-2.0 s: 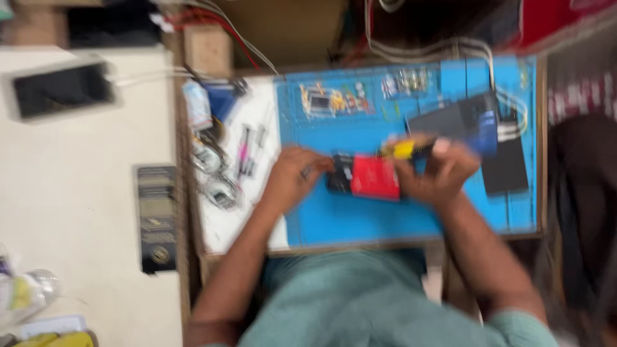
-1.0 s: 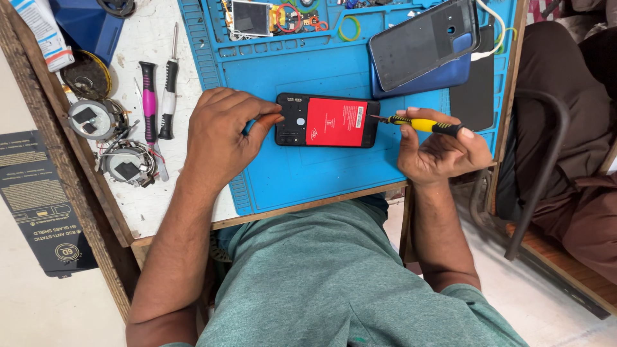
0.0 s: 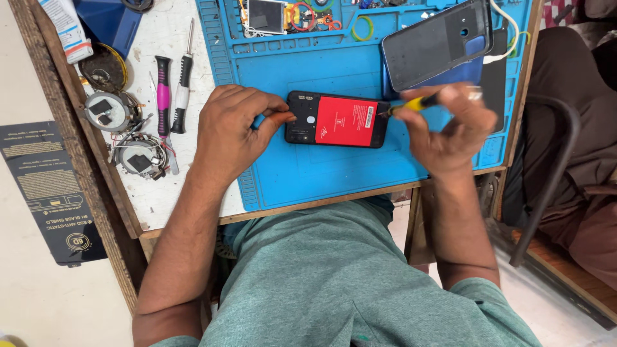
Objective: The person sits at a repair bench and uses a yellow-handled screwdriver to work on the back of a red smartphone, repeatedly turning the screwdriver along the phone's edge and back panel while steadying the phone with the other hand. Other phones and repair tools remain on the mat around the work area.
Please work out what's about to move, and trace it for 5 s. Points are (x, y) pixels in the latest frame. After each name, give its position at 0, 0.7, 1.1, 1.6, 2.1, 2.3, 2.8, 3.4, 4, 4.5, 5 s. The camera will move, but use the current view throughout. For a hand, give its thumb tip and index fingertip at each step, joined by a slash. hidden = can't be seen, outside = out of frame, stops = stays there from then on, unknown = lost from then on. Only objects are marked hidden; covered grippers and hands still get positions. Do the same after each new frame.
yellow and black screwdriver: (416, 104) (401, 105) (402, 104) (372, 121) (385, 118) (386, 119) (337, 125) (368, 91) (359, 86) (370, 78) (365, 117)
black smartphone with red battery: (336, 120) (331, 114) (317, 123) (294, 132) (303, 131) (311, 131) (315, 136) (329, 135) (328, 140) (333, 129) (337, 142)
left hand: (294, 117)/(282, 111) (289, 113)/(276, 101) (280, 127)/(269, 114) (251, 129)/(241, 121) (259, 125)/(250, 116) (265, 124)/(258, 113) (285, 132)/(279, 122) (298, 131)/(291, 120) (307, 138)/(298, 129) (307, 124)/(301, 120) (306, 138)/(301, 131)
right hand: (396, 116)/(449, 93) (393, 115)/(441, 89) (379, 114)/(442, 91) (354, 130)/(410, 111) (359, 125)/(420, 113) (367, 121)/(418, 113) (320, 135)/(375, 118) (357, 90)/(413, 72) (353, 85)/(394, 63) (364, 77)/(409, 58) (345, 120)/(403, 108)

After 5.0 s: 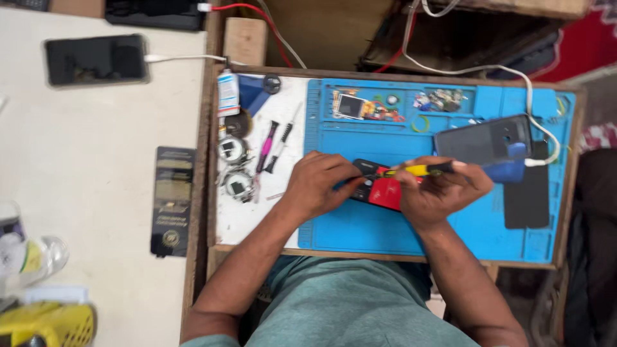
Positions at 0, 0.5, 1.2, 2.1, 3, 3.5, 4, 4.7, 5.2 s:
yellow and black screwdriver: (415, 171) (426, 176) (413, 176) (399, 172) (405, 171) (396, 176) (393, 180) (386, 170) (376, 158)
black smartphone with red battery: (387, 190) (387, 191) (386, 187) (378, 187) (380, 187) (376, 181) stops
left hand: (359, 183)/(356, 176) (366, 184)/(364, 175) (367, 179)/(364, 169) (358, 178)/(354, 171) (350, 179)/(353, 177) (341, 159)/(340, 152) (346, 158)/(335, 152) (340, 154)/(337, 151) (338, 151)/(333, 146)
right hand: (396, 172)/(452, 167) (405, 170)/(464, 177) (399, 177)/(446, 181) (382, 175)/(426, 177) (385, 176)/(442, 176) (382, 177)/(429, 174) (379, 184)/(422, 179) (373, 187)/(406, 165) (358, 172)/(383, 153)

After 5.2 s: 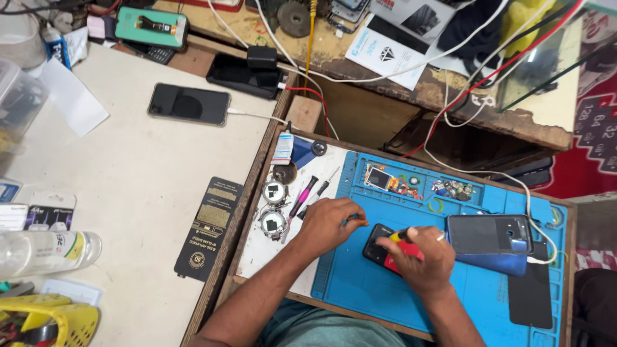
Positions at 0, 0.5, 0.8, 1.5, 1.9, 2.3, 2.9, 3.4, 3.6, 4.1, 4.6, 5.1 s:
yellow and black screwdriver: (397, 236) (387, 243) (390, 242) (417, 242) (418, 241) (416, 240) (420, 239) (411, 242) (399, 238) (397, 231) (397, 234) (389, 242)
black smartphone with red battery: (395, 253) (395, 253) (395, 253) (398, 255) (398, 254) (397, 254) (398, 254) (398, 253) (392, 254) (382, 246) (381, 246) (399, 257)
left hand: (364, 224)/(360, 218) (365, 228)/(361, 222) (365, 230)/(361, 223) (376, 244)/(373, 238) (376, 241)/(373, 235) (377, 240)/(374, 234) (377, 238)/(375, 233) (371, 241)/(372, 234) (361, 241)/(362, 234) (342, 230)/(341, 224) (341, 229)/(339, 224) (358, 239)/(360, 232)
right hand: (379, 246)/(405, 233) (375, 251)/(391, 235) (369, 251)/(393, 238) (404, 245)/(445, 246) (406, 244)/(446, 243) (404, 243)/(442, 243) (407, 242)/(448, 242) (401, 246)/(442, 245) (388, 242)/(430, 241) (383, 236)/(422, 231) (382, 240)/(421, 234) (379, 243)/(394, 233)

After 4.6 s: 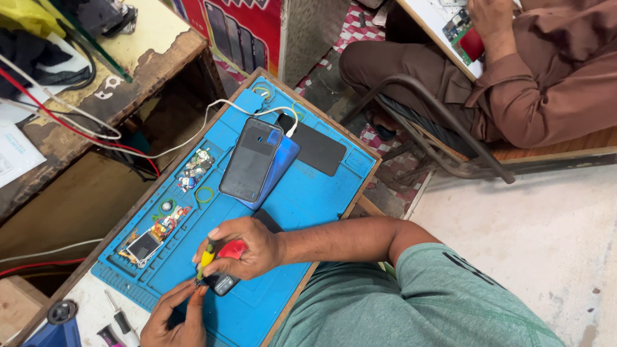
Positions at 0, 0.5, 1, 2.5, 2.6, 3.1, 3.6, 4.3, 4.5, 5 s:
yellow and black screwdriver: (207, 257) (224, 254) (238, 200) (208, 237) (201, 246) (185, 253) (176, 266) (183, 254) (171, 246) (180, 234)
black smartphone with red battery: (234, 254) (240, 254) (232, 258) (226, 263) (226, 264) (221, 266) (218, 265) (224, 261) (221, 258) (224, 252)
left hand: (202, 287)/(195, 288) (210, 284)/(203, 281) (231, 272)/(206, 259) (242, 290)/(176, 256) (243, 291)/(175, 255) (238, 292)/(167, 257) (237, 290)/(166, 251) (239, 290)/(170, 254) (225, 276)/(161, 247) (230, 275)/(160, 241)
right hand: (211, 271)/(215, 235) (225, 261)/(212, 251) (234, 208)/(248, 163) (209, 242)/(209, 220) (209, 255)/(201, 234) (197, 256)/(178, 243) (190, 268)/(167, 257) (206, 263)/(175, 245) (181, 262)/(154, 240) (191, 246)/(165, 219)

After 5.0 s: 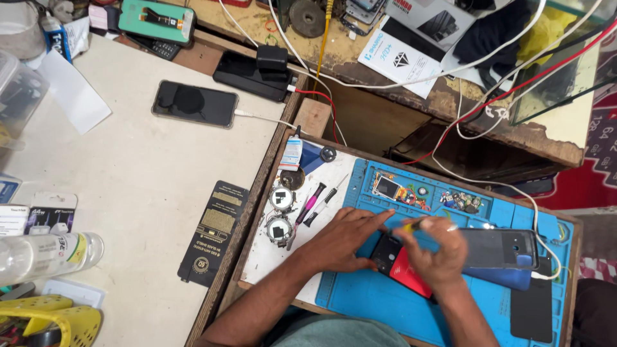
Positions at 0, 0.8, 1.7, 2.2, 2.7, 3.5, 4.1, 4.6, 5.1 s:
left hand: (374, 272)/(391, 210) (368, 282)/(388, 217) (373, 278)/(385, 235) stops
right hand: (393, 234)/(430, 219) (393, 243)/(425, 231) (400, 236)/(428, 225) (398, 238)/(428, 226) (403, 234)/(427, 222) (398, 237)/(420, 224) (402, 236)/(427, 222) (398, 238)/(422, 227) (397, 241)/(423, 231)

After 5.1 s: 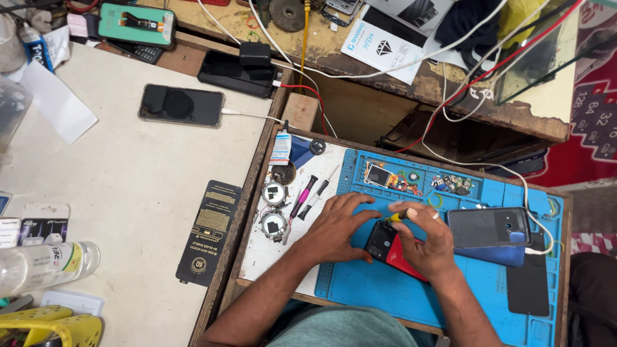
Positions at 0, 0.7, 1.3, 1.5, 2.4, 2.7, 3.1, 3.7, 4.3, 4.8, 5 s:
yellow and black screwdriver: (396, 217) (422, 221) (454, 227) (473, 224) (448, 210) (422, 228) stops
left hand: (368, 265)/(378, 216) (369, 266)/(379, 223) (372, 262)/(381, 225) (371, 263)/(381, 224) (373, 241)/(373, 215) (379, 239)/(379, 216) (377, 236)/(374, 225) stops
right hand: (390, 225)/(413, 212) (413, 227)/(453, 220) (447, 224)/(488, 224) (462, 222)/(508, 230) (439, 212)/(478, 214) (416, 231)/(454, 227) (414, 229)/(451, 222) stops

